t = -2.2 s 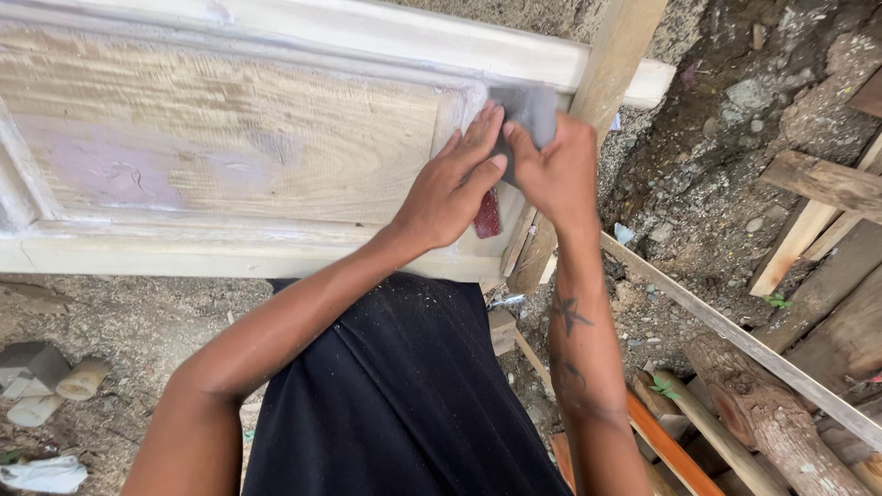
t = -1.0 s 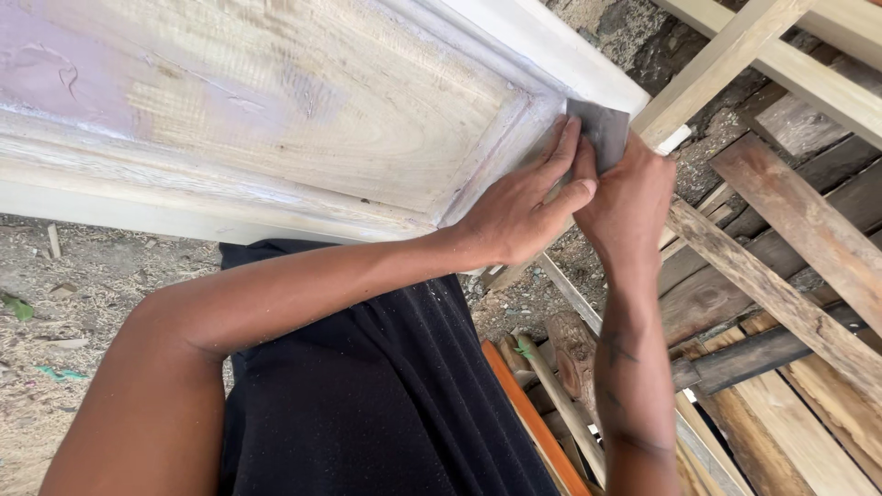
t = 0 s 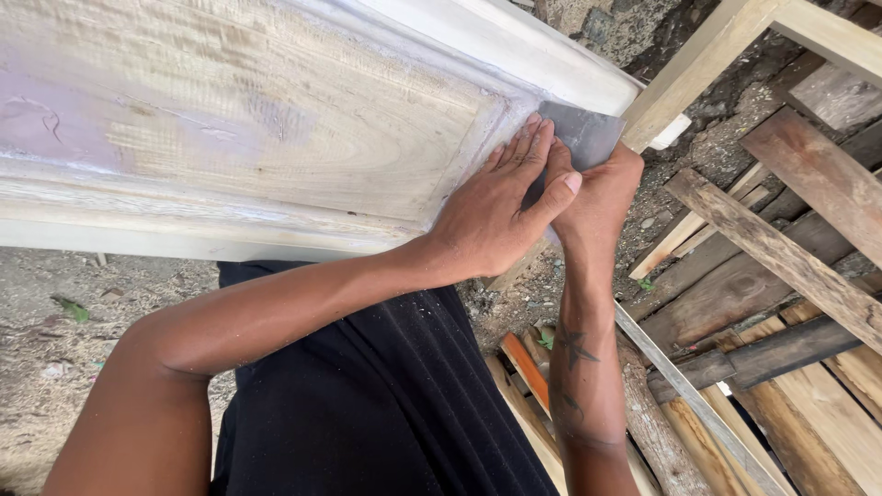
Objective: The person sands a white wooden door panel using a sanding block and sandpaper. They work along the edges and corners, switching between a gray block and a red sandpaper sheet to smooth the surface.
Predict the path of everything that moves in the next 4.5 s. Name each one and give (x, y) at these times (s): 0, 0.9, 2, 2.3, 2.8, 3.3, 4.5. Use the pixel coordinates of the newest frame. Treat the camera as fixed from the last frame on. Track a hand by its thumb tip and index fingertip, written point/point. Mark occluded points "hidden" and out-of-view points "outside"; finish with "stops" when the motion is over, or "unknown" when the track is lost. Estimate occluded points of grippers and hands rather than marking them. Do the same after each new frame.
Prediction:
gray metal scraper plate: (579, 138) (576, 156) (572, 150) (572, 150) (573, 149) (576, 145) (572, 160)
left hand: (567, 187)/(536, 124) (565, 197)/(540, 125) (528, 182)/(539, 129) (524, 184)/(540, 129) (524, 183)/(539, 128) (531, 184)/(544, 125) (533, 187)/(542, 134)

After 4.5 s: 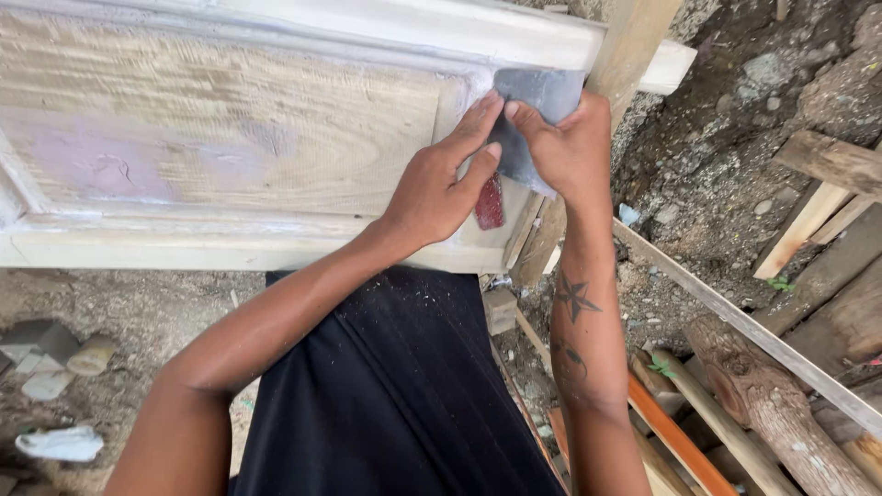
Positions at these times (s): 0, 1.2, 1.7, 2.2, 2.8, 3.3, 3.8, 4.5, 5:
gray metal scraper plate: (535, 121) (525, 130) (524, 119) (527, 113) (518, 97) (513, 89) (528, 111) (521, 108) (513, 94)
left hand: (493, 155)/(496, 103) (449, 119)/(462, 101) (488, 149)/(491, 92) (490, 152)/(496, 90) (486, 148)/(497, 87) (479, 151)/(498, 111) (483, 163)/(498, 86) (474, 159)/(493, 90) (479, 150)/(494, 90)
right hand: (514, 106)/(513, 97) (510, 114)/(516, 113) (506, 105)/(511, 108) (506, 102)/(510, 103) (504, 94)/(507, 97) (499, 94)/(500, 98) (510, 101)/(510, 99) (501, 99)/(496, 103) (504, 88)/(507, 94)

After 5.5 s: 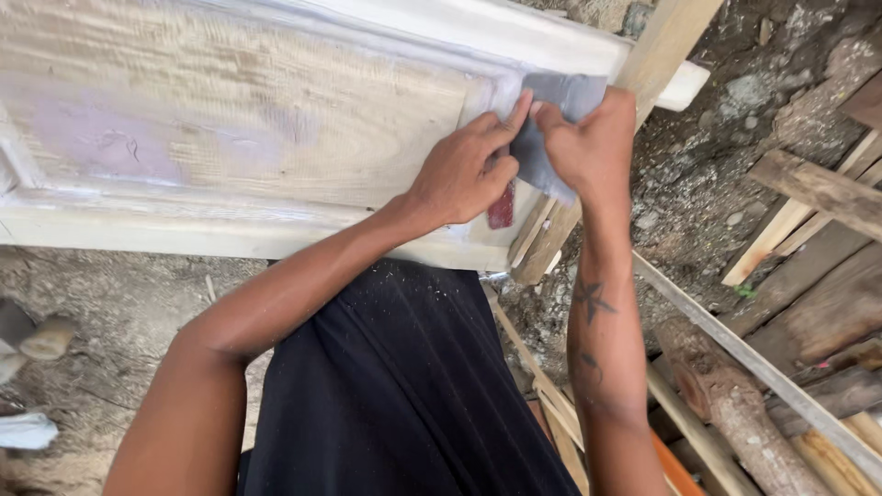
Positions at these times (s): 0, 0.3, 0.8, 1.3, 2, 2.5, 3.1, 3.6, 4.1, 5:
gray metal scraper plate: (555, 127) (557, 132) (551, 135) (556, 142) (535, 140) (525, 138) (483, 133) (464, 113) (459, 107) (461, 114)
left hand: (507, 161)/(526, 89) (501, 146)/(515, 90) (466, 112)/(483, 95) (474, 112)/(487, 94) (482, 104)/(490, 92) (504, 107)/(491, 113) (450, 110)/(407, 113) (443, 107)/(440, 113) (443, 88)/(432, 106) (435, 93)/(419, 116)
right hand: (544, 109)/(542, 107) (539, 109)/(541, 101) (536, 109)/(541, 91) (544, 117)/(550, 111) (531, 107)/(535, 104) (525, 106)/(529, 104) (504, 113)/(493, 100) (495, 106)/(484, 89) (474, 101)/(460, 104) (487, 101)/(489, 93)

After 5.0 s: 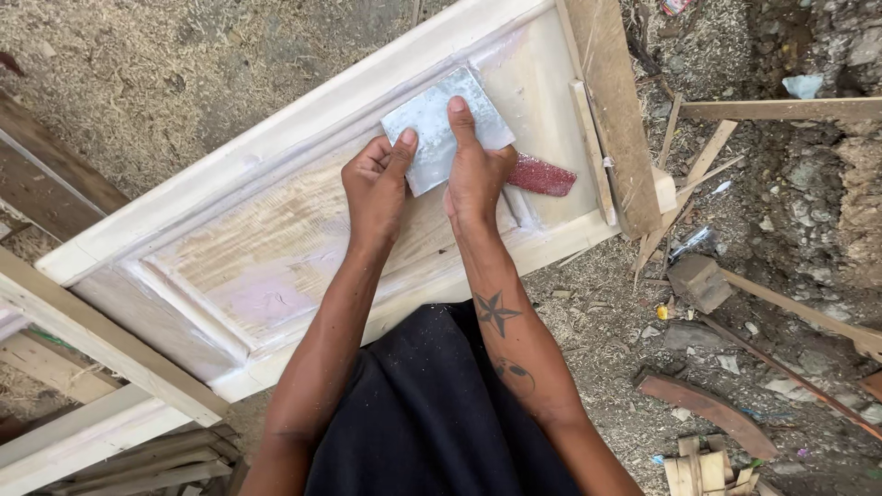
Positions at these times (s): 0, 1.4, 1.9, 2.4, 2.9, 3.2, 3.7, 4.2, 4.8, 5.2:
gray metal scraper plate: (446, 131) (447, 127) (447, 126) (445, 131) (430, 127) (452, 126) (452, 126) (449, 127) (437, 125) (481, 129)
left hand: (410, 133)/(416, 157) (411, 130)/(405, 167) (411, 128)/(419, 151) (407, 132)/(412, 157) (388, 130)/(398, 150) (406, 129)/(415, 139) (410, 121)/(413, 139) (408, 123)/(408, 142) (393, 127)/(400, 152) (443, 125)/(445, 124)
right hand: (456, 105)/(465, 95) (458, 102)/(474, 92) (455, 99)/(479, 84) (455, 99)/(477, 89) (426, 111)/(439, 96) (461, 100)/(465, 96) (460, 96)/(464, 102) (460, 92)/(467, 99) (432, 107)/(444, 96) (470, 93)/(472, 90)

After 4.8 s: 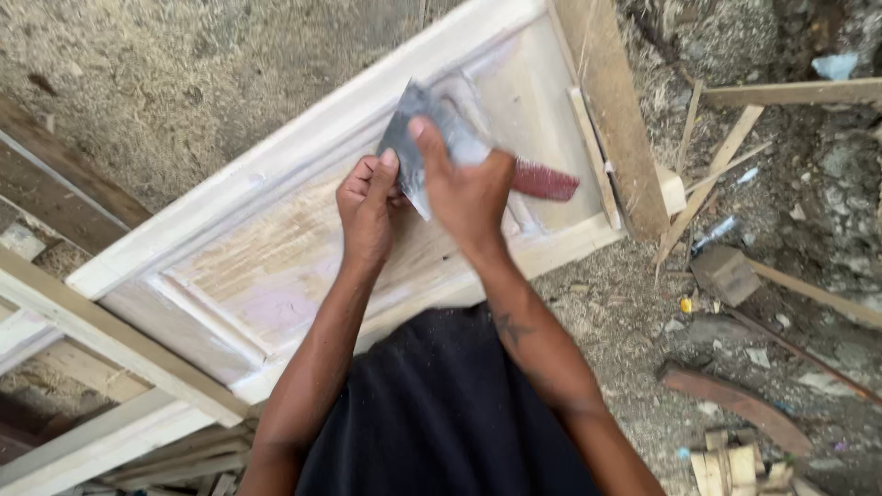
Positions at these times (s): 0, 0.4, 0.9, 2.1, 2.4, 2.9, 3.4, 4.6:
gray metal scraper plate: (430, 145) (474, 145) (465, 146) (461, 144) (461, 144) (460, 143) (454, 151) (450, 142)
left hand: (387, 148)/(396, 171) (437, 143)/(440, 140) (426, 126)/(431, 131) (424, 123)/(428, 127) (422, 120)/(428, 127) (424, 118)/(429, 126) (412, 135)/(420, 144) (415, 120)/(411, 157)
right hand: (422, 130)/(435, 117) (461, 111)/(464, 107) (462, 111)/(466, 107) (458, 109)/(461, 110) (459, 109)/(467, 116) (455, 106)/(460, 110) (445, 123)/(450, 137) (455, 105)/(463, 104)

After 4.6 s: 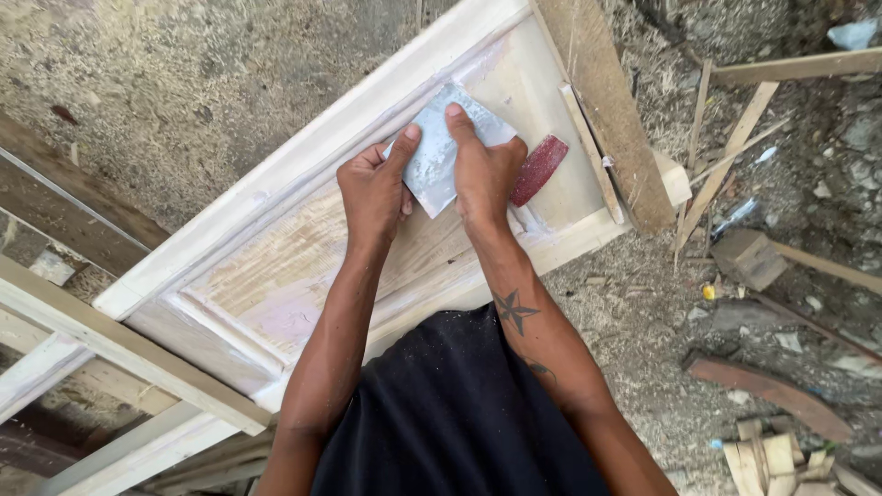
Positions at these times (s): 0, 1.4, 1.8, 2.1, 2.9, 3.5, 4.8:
left hand: (412, 129)/(411, 165) (414, 153)/(411, 190) (413, 127)/(415, 157) (413, 128)/(414, 156) (407, 122)/(401, 160) (415, 143)/(417, 168) (404, 126)/(408, 151)
right hand: (452, 110)/(462, 108) (452, 131)/(453, 128) (459, 109)/(461, 109) (458, 110)/(458, 108) (456, 104)/(456, 97) (459, 116)/(464, 103) (454, 106)/(461, 106)

